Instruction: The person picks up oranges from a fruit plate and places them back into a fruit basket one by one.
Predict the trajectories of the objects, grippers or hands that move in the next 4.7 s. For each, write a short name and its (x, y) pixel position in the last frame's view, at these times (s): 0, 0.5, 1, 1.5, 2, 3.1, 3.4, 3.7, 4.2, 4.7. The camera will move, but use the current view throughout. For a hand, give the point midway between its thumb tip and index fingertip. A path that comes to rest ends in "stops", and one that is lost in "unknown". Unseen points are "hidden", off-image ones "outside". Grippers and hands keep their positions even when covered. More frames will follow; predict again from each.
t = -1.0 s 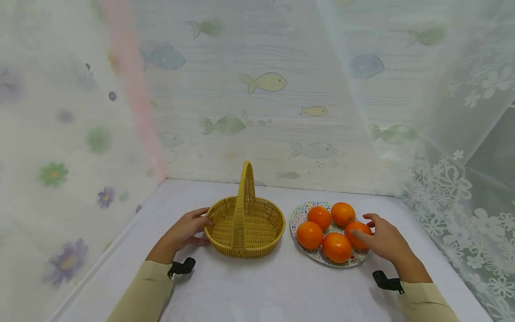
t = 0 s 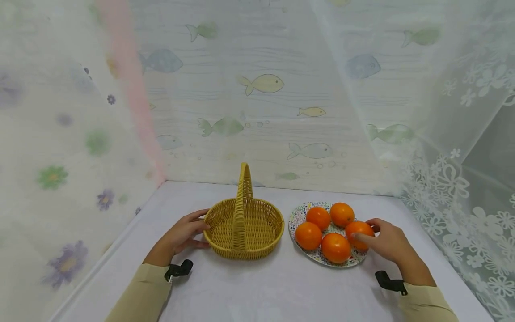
orange: (359, 235) (358, 226) (347, 219) (332, 214) (320, 212) (290, 208) (282, 211) (274, 218) (266, 224) (262, 227)
right hand: (357, 230) (353, 221) (341, 215) (328, 210) (319, 207) (289, 208) (281, 213) (273, 219) (264, 224) (261, 228)

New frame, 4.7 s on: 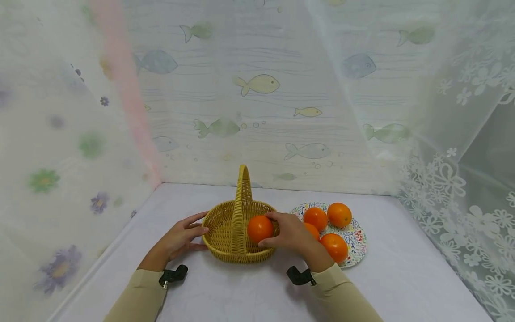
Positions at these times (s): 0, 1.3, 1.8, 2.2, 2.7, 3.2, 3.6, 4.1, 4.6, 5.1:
right hand: (259, 229) (256, 234) (257, 233) (260, 228) (288, 215) (318, 208) (331, 208) (336, 209) stops

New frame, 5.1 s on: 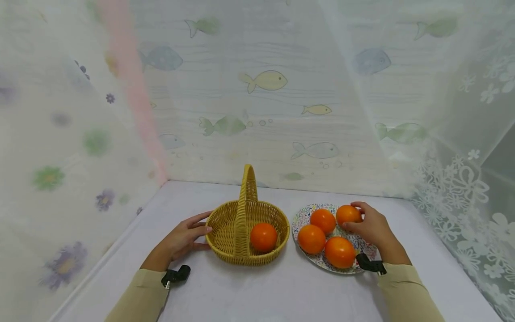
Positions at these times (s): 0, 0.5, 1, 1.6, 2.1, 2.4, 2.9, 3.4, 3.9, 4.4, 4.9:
orange: (348, 217) (351, 214) (350, 209) (344, 204) (334, 205) (326, 207) (317, 210) (307, 216) (296, 223) (291, 227) (284, 228)
right hand: (344, 215) (347, 212) (345, 206) (340, 202) (330, 202) (322, 205) (313, 209) (302, 215) (292, 222) (287, 226) (280, 227)

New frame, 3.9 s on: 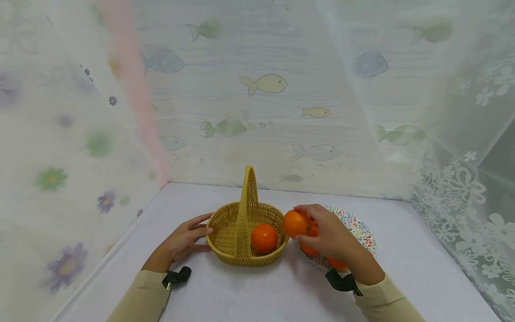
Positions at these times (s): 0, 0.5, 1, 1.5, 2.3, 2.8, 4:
orange: (296, 224) (292, 227) (285, 229) (281, 230) (274, 232) (272, 233) (248, 241)
right hand: (292, 223) (288, 226) (281, 228) (276, 228) (269, 230) (268, 232) (274, 233)

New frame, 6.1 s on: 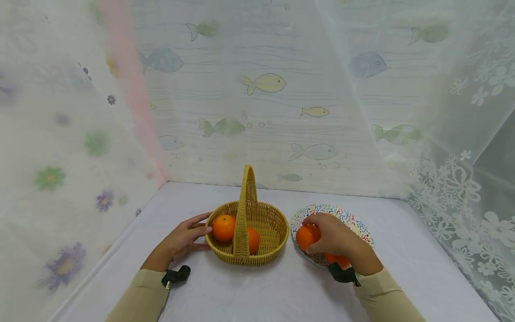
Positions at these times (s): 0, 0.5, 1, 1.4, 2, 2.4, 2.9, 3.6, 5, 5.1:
orange: (308, 238) (306, 237) (306, 236) (306, 233) (306, 228) (305, 225) (306, 224) (304, 221) (290, 206) (287, 209)
right hand: (302, 237) (301, 237) (300, 236) (300, 232) (301, 228) (300, 224) (299, 222) (298, 220) (285, 204) (281, 205)

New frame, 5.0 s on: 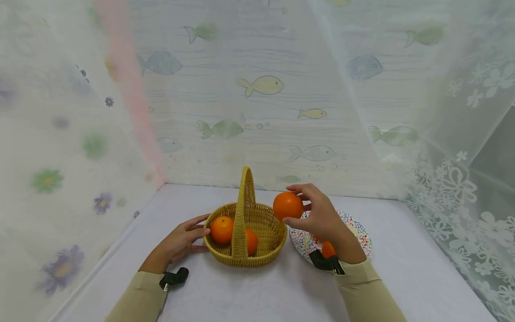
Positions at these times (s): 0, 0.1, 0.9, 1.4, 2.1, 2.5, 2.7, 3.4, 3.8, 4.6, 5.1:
orange: (288, 207) (285, 209) (274, 215) (272, 218) (269, 225) (267, 228) (268, 228) (269, 230) stops
right hand: (283, 205) (279, 206) (268, 212) (264, 216) (260, 223) (259, 225) (259, 224) (261, 225) (260, 226) (259, 230) (259, 230)

